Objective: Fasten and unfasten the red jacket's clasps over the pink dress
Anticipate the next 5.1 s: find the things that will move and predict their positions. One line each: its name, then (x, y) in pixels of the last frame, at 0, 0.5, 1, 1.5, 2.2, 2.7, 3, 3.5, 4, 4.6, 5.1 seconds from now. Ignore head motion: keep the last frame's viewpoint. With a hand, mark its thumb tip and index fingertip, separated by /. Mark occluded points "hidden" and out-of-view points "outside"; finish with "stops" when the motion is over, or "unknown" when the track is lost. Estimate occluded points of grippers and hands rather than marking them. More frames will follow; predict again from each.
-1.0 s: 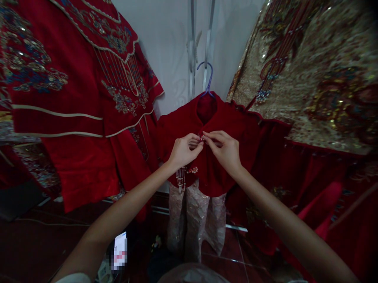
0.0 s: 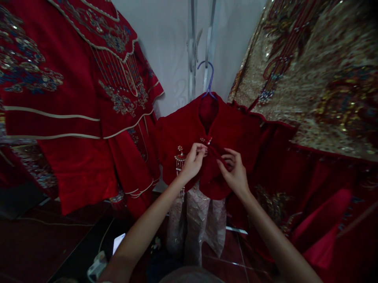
left hand: (205, 148)/(207, 147) (192, 154)/(197, 155) (179, 156)/(181, 152) (184, 156)/(182, 151) (182, 155)/(181, 151) (180, 163)/(178, 159) (187, 181)/(187, 173) (187, 180)/(186, 172) (189, 180)/(187, 174) stops
right hand: (220, 161)/(227, 147) (209, 183)/(210, 170) (192, 156)/(189, 151) (190, 153)/(188, 149) (187, 152)/(184, 148) (197, 158)/(192, 154) (195, 176)/(197, 174) (197, 179)/(201, 177) (194, 176)/(196, 171) (193, 177)/(193, 172) (196, 175)/(194, 173)

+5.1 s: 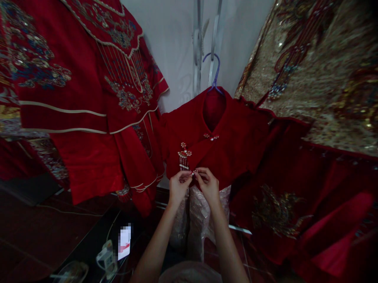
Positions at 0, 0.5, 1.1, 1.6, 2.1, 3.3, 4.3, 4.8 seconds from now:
red short jacket with pearl clasps: (213, 143) (213, 143) (213, 144) (214, 144) (213, 144) (215, 145) (210, 116) (155, 145)
pink brocade dress: (198, 212) (198, 212) (198, 212) (198, 212) (198, 212) (198, 212) (198, 212) (205, 188)
left hand: (192, 177)/(192, 173) (191, 178)/(192, 170) (189, 178)/(189, 176) (183, 154)/(184, 151) (186, 151)/(186, 149) (210, 140)/(211, 142) (160, 109)/(162, 107) (151, 117)/(148, 113)
right hand: (199, 172)/(198, 170) (203, 173)/(204, 168) (195, 177)/(196, 174) (201, 189)/(201, 184) (200, 188)/(200, 183) (208, 173)/(208, 170) (242, 112)/(250, 120) (246, 116)/(246, 122)

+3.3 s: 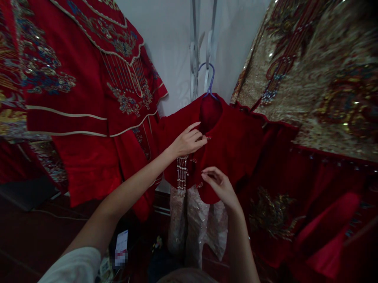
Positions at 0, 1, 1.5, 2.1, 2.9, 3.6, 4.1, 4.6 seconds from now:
red short jacket with pearl clasps: (210, 148) (206, 120) (154, 147) (158, 158) (160, 153) (175, 185) (185, 183) (174, 179)
pink brocade dress: (197, 219) (197, 219) (201, 190) (200, 189) (200, 188) (216, 208) (234, 208) (228, 205)
left hand: (206, 143)/(207, 144) (159, 114)/(161, 112) (151, 120)/(148, 117) (163, 126)/(169, 125) (164, 116)/(162, 115) (200, 143)/(202, 142) (189, 149)/(191, 147) (187, 148)/(187, 147)
right hand: (204, 175)/(204, 172) (236, 116)/(244, 124) (239, 120)/(241, 126) (241, 121)/(240, 126) (261, 118)/(259, 117) (248, 133)/(244, 136) (289, 130)/(288, 134) (286, 124)/(284, 128)

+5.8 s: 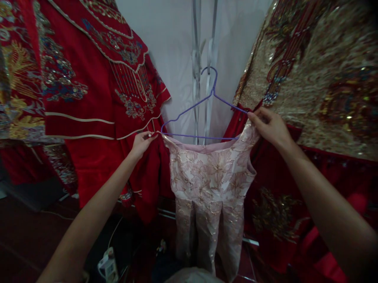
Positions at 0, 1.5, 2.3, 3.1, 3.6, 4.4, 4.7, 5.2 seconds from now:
red short jacket with pearl clasps: (154, 173) (164, 141) (170, 136) (201, 131) (211, 127) (209, 144) (209, 145) (210, 148)
pink brocade dress: (209, 198) (208, 193) (203, 218) stops
left hand: (159, 136)/(156, 137) (173, 109)/(173, 110) (179, 114)/(181, 115) (180, 117)/(180, 118) (171, 114)/(171, 115) (210, 143)/(210, 141) (205, 147)/(203, 142) (206, 148)/(205, 145)
right hand: (249, 116)/(253, 122) (254, 114)/(254, 123) (191, 142)/(191, 143) (251, 143)/(253, 144) (269, 124)/(263, 116) (214, 140)/(216, 137) (215, 146)/(215, 139) (212, 145)/(211, 141)

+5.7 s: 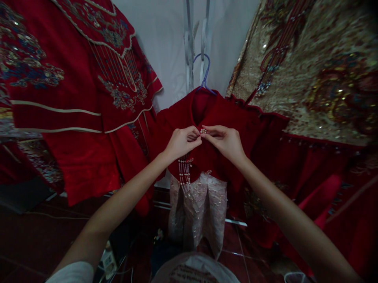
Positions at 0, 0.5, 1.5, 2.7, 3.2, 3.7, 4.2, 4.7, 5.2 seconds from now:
left hand: (201, 139)/(202, 138) (201, 138)/(204, 136) (187, 149)/(180, 145) (182, 147)/(182, 145) (187, 172)/(190, 169) (193, 171)/(192, 162) (192, 167)/(193, 164) (191, 170)/(190, 164) (187, 162)/(188, 159)
right hand: (204, 136)/(203, 127) (203, 142)/(204, 122) (202, 166)/(202, 161) (189, 143)/(188, 139) (194, 172)/(195, 165) (205, 178)/(210, 168) (201, 171)/(200, 167) (194, 165)/(189, 164) (197, 157)/(199, 158)

